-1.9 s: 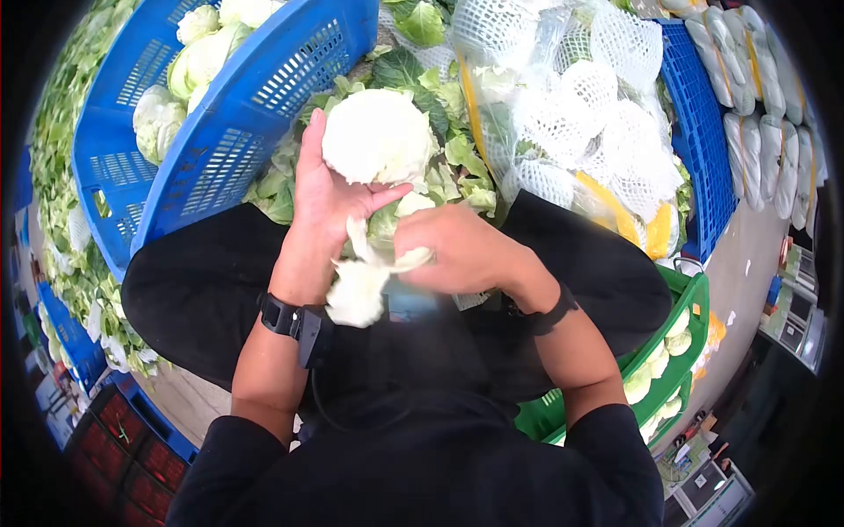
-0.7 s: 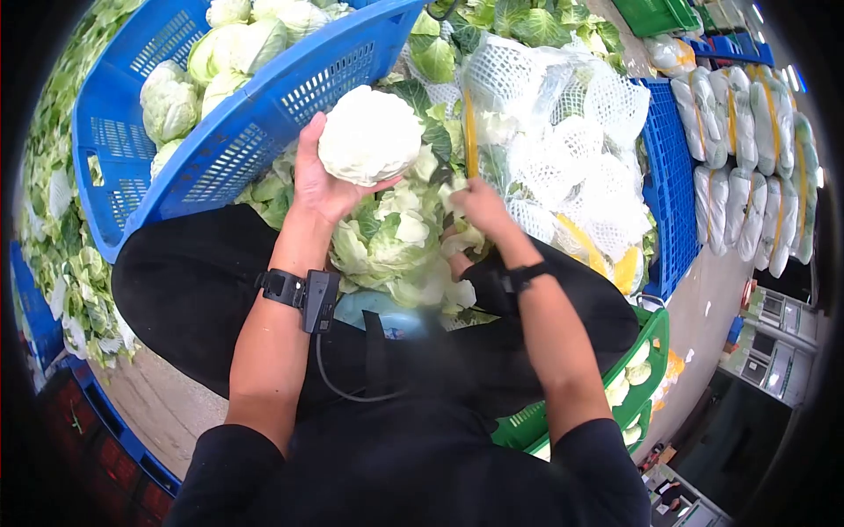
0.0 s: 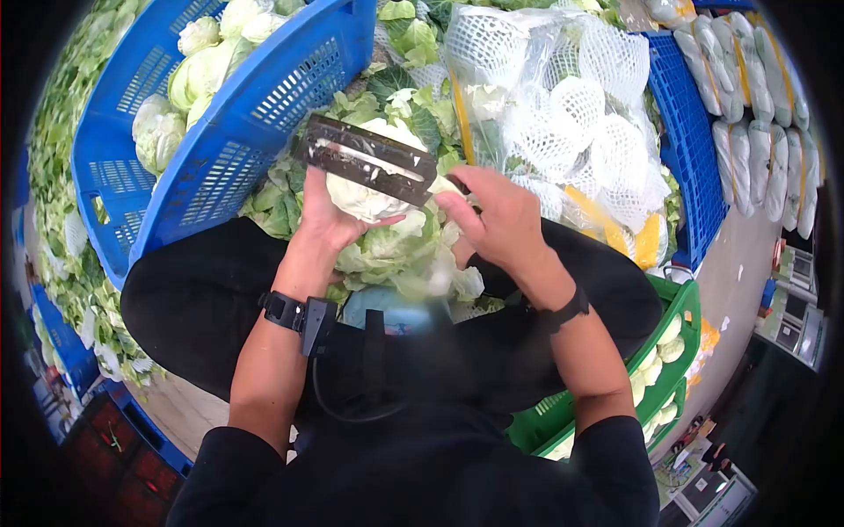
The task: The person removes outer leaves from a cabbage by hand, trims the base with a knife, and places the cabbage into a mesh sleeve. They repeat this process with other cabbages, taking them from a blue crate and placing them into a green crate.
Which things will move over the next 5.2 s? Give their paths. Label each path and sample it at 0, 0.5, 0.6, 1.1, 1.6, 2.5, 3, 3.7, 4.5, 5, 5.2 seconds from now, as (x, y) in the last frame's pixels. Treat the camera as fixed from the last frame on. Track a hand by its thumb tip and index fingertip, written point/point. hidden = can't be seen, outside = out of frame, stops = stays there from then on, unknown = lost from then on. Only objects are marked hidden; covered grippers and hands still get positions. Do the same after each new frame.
pale white cabbage: (376, 171) (363, 155) (359, 167) (362, 164) (350, 168) (484, 186) (482, 180) (154, 85) (159, 63) stops
dark wide-bladed knife: (373, 159) (364, 169) (372, 164) (443, 110) (402, 130) (342, 163) stops
left hand: (323, 136)/(382, 135) (300, 138)/(349, 126) (296, 139)/(358, 128) (298, 134)/(350, 120) (281, 163)/(347, 111) (537, 203)/(555, 184) (534, 266)/(560, 180) (137, 145)/(170, 103) (473, 195)/(474, 189) (450, 166)/(448, 165) (451, 170)/(449, 167)
right hand: (440, 203)/(456, 183) (446, 207)/(458, 181) (443, 200)/(454, 173) (500, 167)/(509, 156) (459, 173)/(466, 139) (528, 369)/(621, 235) (541, 361)/(623, 261) (712, 317)/(709, 296) (560, 57)/(556, 49) (556, 64)/(568, 52) (558, 62)/(567, 51)

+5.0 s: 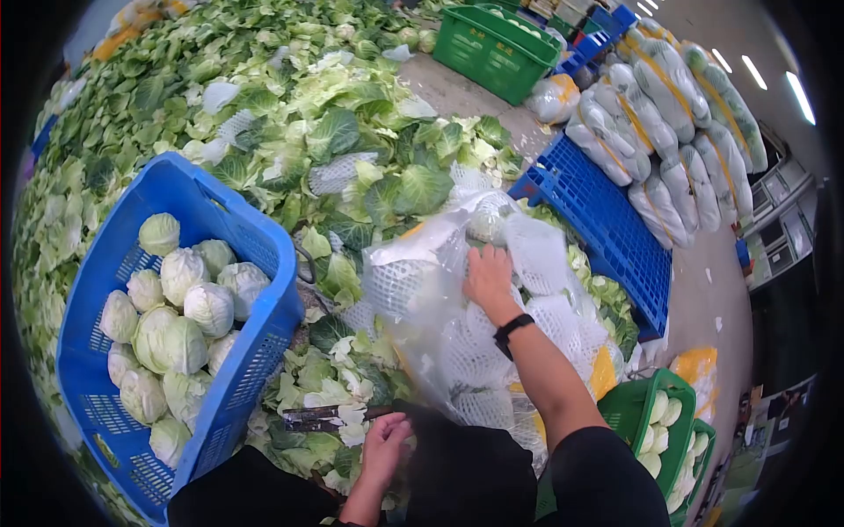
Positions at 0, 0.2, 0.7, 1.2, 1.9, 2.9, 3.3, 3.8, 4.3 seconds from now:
green cabbage: hidden hidden hidden (494, 404) (404, 421) (695, 414) (426, 454) (343, 459) (352, 459)
white foam mesh sleeve: hidden hidden hidden (532, 339) (456, 339) (486, 327) (476, 335) stops
clear plastic sack with yellow stripes: (477, 316) (482, 310) (482, 309) (490, 297) stops
left hand: (403, 424)/(402, 417) (406, 426)/(403, 419) (411, 428)/(407, 418) (491, 468)/(449, 387) (353, 430)/(387, 412) (523, 364)/(520, 330) (400, 445)/(434, 419) (304, 458)/(346, 442) (315, 457)/(361, 441)
right hand: (468, 274)/(476, 258) (469, 269)/(475, 253) (471, 283)/(470, 275) (543, 346)/(523, 334) (466, 394)/(457, 375) (708, 437)/(696, 409) (480, 467)/(462, 420) (397, 523)/outside outside

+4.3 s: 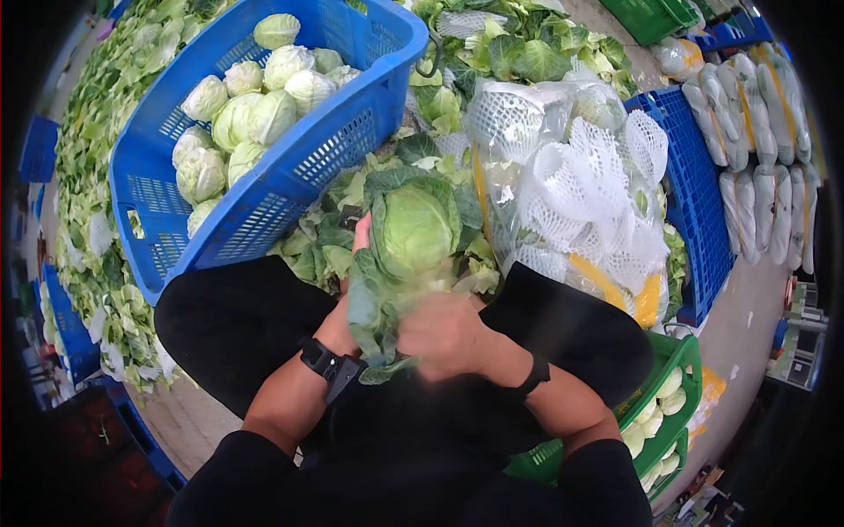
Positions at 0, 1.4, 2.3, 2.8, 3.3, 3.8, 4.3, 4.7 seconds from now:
green cabbage: (413, 227) (446, 251) (455, 269) (450, 268) (429, 249) (436, 245) (425, 253) (458, 281)
left hand: (376, 210)/(430, 210) (446, 290)/(397, 200) (418, 260)/(421, 225) (398, 232)/(368, 203) (451, 280)/(421, 211) (455, 270)/(430, 221) (437, 287)/(416, 220) (462, 316)/(467, 265)
right hand: (421, 354)/(416, 346) (466, 240)/(457, 218) (463, 245)/(457, 228) (476, 233)/(459, 228) (482, 223)/(478, 211) (480, 247)/(489, 219) (467, 219)/(466, 215) (470, 226)/(463, 223)

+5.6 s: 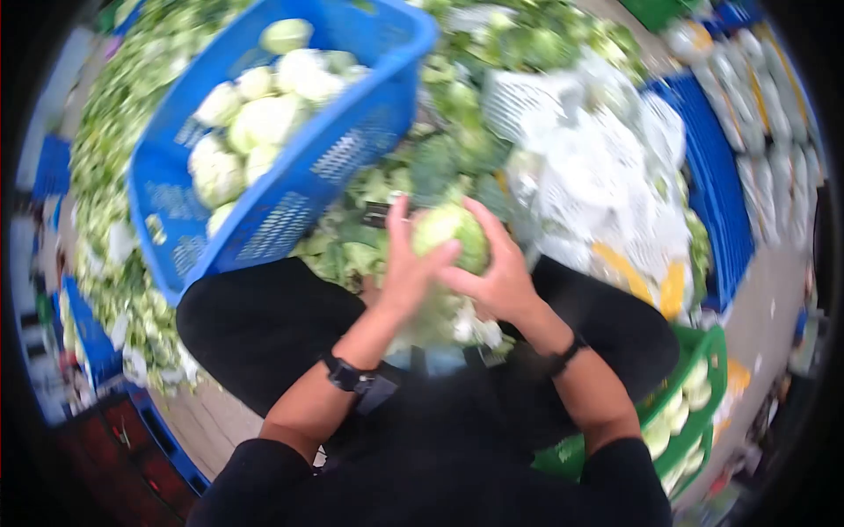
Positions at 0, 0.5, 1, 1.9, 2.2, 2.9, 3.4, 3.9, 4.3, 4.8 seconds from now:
green cabbage: (448, 238) (431, 244) (424, 235) (437, 246) (432, 241) (436, 241) (424, 235) (444, 250) (417, 264) (308, 202)
left hand: (451, 236)/(413, 198) (423, 225)/(411, 200) (389, 212)/(434, 211) (396, 212)/(448, 222) (387, 206)/(445, 218) (430, 229)/(434, 215) (387, 203)/(446, 212) (462, 271)/(434, 214) (431, 285)/(422, 235) (268, 202)/(307, 181)
right hand: (442, 274)/(468, 204) (496, 234)/(478, 212) (509, 235)/(497, 215) (466, 258)/(466, 219) (486, 247)/(491, 224) (454, 264)/(465, 243) (461, 279)/(472, 260) (455, 284)/(459, 249) (436, 297)/(424, 259) (456, 180)/(465, 168)

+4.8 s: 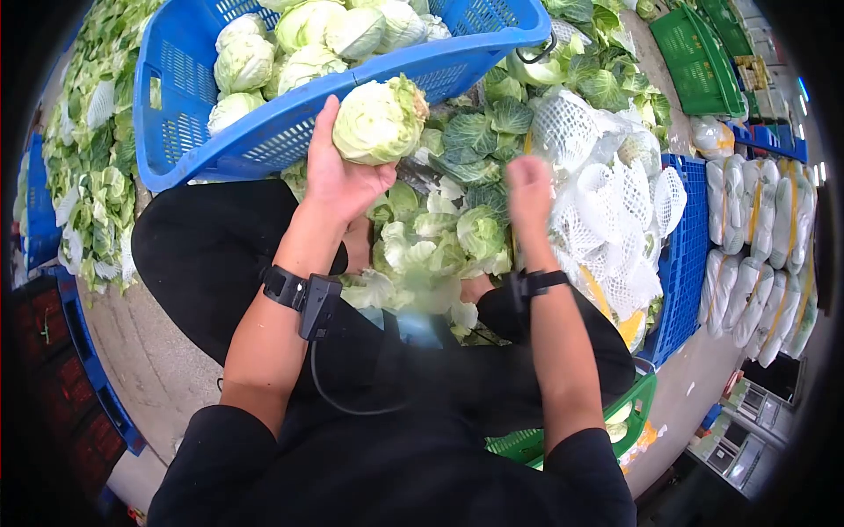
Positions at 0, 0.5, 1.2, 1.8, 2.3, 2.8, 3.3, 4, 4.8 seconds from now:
dark wide-bladed knife: (414, 174) (456, 195) (521, 187) (513, 171) hidden hidden hidden hidden hidden
green cabbage: (378, 123) (417, 136) (447, 176) (436, 170) (483, 207) (494, 208) (490, 216) (518, 219) (491, 227)
left hand: (334, 103)/(385, 101) (389, 128)/(410, 116) (466, 189)/(440, 152) (452, 192)/(428, 143) (463, 166)/(484, 169) (478, 161)/(492, 155) (470, 168)/(494, 177) (500, 199)/(493, 190) (483, 185)/(495, 191)
right hand: (508, 165)/(515, 157) (454, 225)/(477, 222) (508, 245)/(512, 238) (509, 229)/(507, 234) (478, 257)/(521, 193) (494, 251)/(536, 201) (509, 235)/(521, 209) (552, 216)/(516, 205) (512, 254)/(522, 231)

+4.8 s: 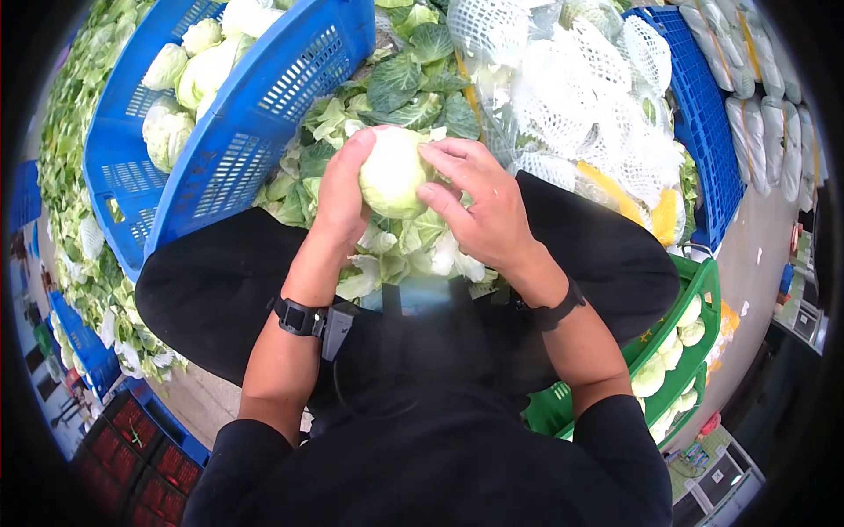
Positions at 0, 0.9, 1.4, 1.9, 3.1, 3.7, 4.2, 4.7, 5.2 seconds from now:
green cabbage: (394, 171) (394, 174) (366, 158) (388, 156) (392, 163) (698, 350) (546, 506) hidden hidden
left hand: (366, 132)/(395, 129) (360, 126)/(416, 131) (321, 117)/(407, 119) (352, 120)/(407, 130) (328, 142)/(416, 131) (488, 156)/(518, 147) (535, 179)/(539, 178) (505, 173)/(510, 161) (592, 104)/(592, 83)
right hand: (423, 191)/(427, 158) (484, 136)/(474, 119) (479, 144)/(479, 130) (425, 196)/(427, 182) (441, 184)/(441, 154) (713, 374)/(707, 333) (560, 505)/(574, 480) (666, 92)/(670, 84) (531, 113)/(529, 104)

